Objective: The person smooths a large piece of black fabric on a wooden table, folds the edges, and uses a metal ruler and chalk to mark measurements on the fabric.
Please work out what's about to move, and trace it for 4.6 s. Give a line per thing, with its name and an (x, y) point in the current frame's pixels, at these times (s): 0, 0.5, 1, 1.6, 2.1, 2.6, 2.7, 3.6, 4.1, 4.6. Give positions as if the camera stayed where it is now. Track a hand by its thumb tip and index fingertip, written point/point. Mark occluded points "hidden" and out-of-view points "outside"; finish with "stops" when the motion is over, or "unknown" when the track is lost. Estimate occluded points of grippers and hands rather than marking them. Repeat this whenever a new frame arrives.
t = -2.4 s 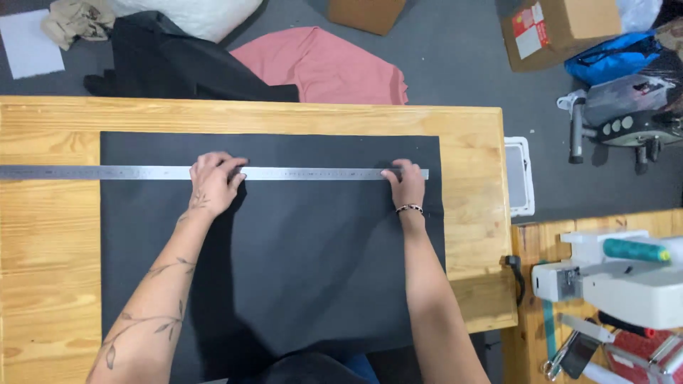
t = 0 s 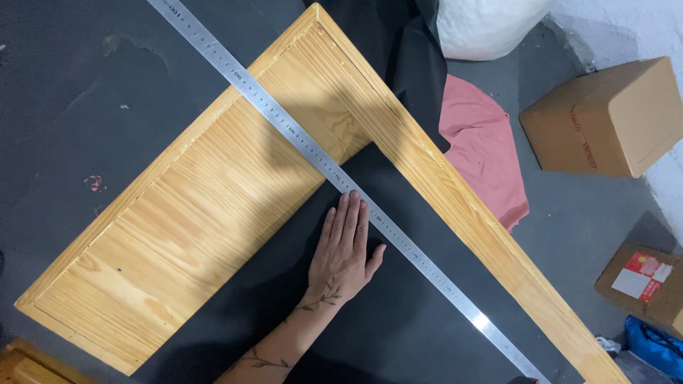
long metal ruler: (341, 181) (344, 182) (345, 184) (426, 261) (469, 313) (529, 380) (530, 375) (500, 342) (498, 339) (495, 335)
left hand: (385, 245)/(367, 203) (387, 245)/(369, 203) (391, 245)/(371, 202) (406, 264)/(395, 224) (424, 260)/(466, 246) outside outside outside stops

